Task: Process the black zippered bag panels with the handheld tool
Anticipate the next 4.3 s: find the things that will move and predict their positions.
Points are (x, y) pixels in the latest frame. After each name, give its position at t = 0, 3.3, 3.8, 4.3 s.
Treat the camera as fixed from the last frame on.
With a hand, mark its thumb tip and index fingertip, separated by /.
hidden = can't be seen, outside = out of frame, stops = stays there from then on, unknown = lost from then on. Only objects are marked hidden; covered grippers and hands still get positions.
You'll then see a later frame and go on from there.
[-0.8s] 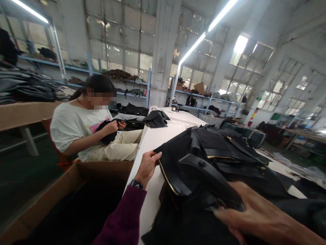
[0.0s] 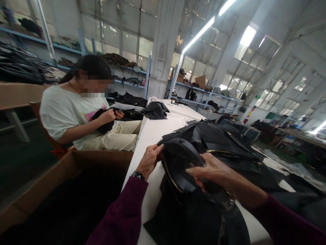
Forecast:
black handheld tool: (190, 157) hidden outside outside
black bag panel with gold zipper: (186, 170) (219, 244) (218, 241) (216, 244)
left hand: (166, 145)/(166, 149) outside outside outside

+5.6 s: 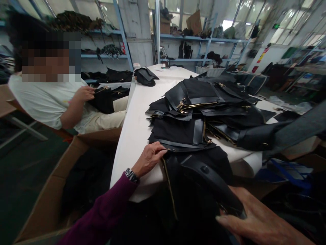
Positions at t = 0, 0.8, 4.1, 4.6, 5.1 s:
black handheld tool: (211, 182) (215, 155) hidden hidden (257, 204)
black bag panel with gold zipper: (191, 191) (193, 188) (179, 181) (155, 170) (194, 210)
left hand: (166, 150)/(167, 156) (169, 155)/(165, 162) (153, 149)/(152, 153) (133, 121)/(133, 121) (170, 155)/(170, 163)
right hand: (216, 214)/(214, 207) (212, 181)/(222, 188) unknown

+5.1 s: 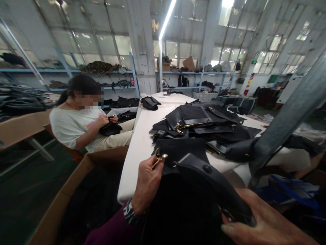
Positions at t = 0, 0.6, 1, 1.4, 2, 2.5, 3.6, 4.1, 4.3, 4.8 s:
black handheld tool: (215, 182) (220, 174) (207, 187) (230, 178) (219, 193) (198, 189) (194, 166) (182, 168) (179, 168) (166, 170)
black bag panel with gold zipper: (181, 194) (185, 202) (186, 202) (131, 121) (157, 154) (157, 155) (157, 155) (159, 156) (162, 154) (171, 149)
left hand: (165, 157)/(166, 164) (168, 164)/(167, 174) (167, 168)/(167, 177) (110, 102)/(114, 107) (160, 185)/(167, 176) (158, 185)/(166, 175) (157, 188)/(165, 175) (136, 163)/(140, 164) (136, 159)/(140, 160) (141, 159)/(143, 164)
right hand: (219, 225)/(214, 216) (219, 210)/(223, 215) (212, 224)/(206, 210) (228, 207)/(247, 226) (225, 223)/(226, 226) (199, 210)/(197, 198) (192, 184)/(203, 192) unknown

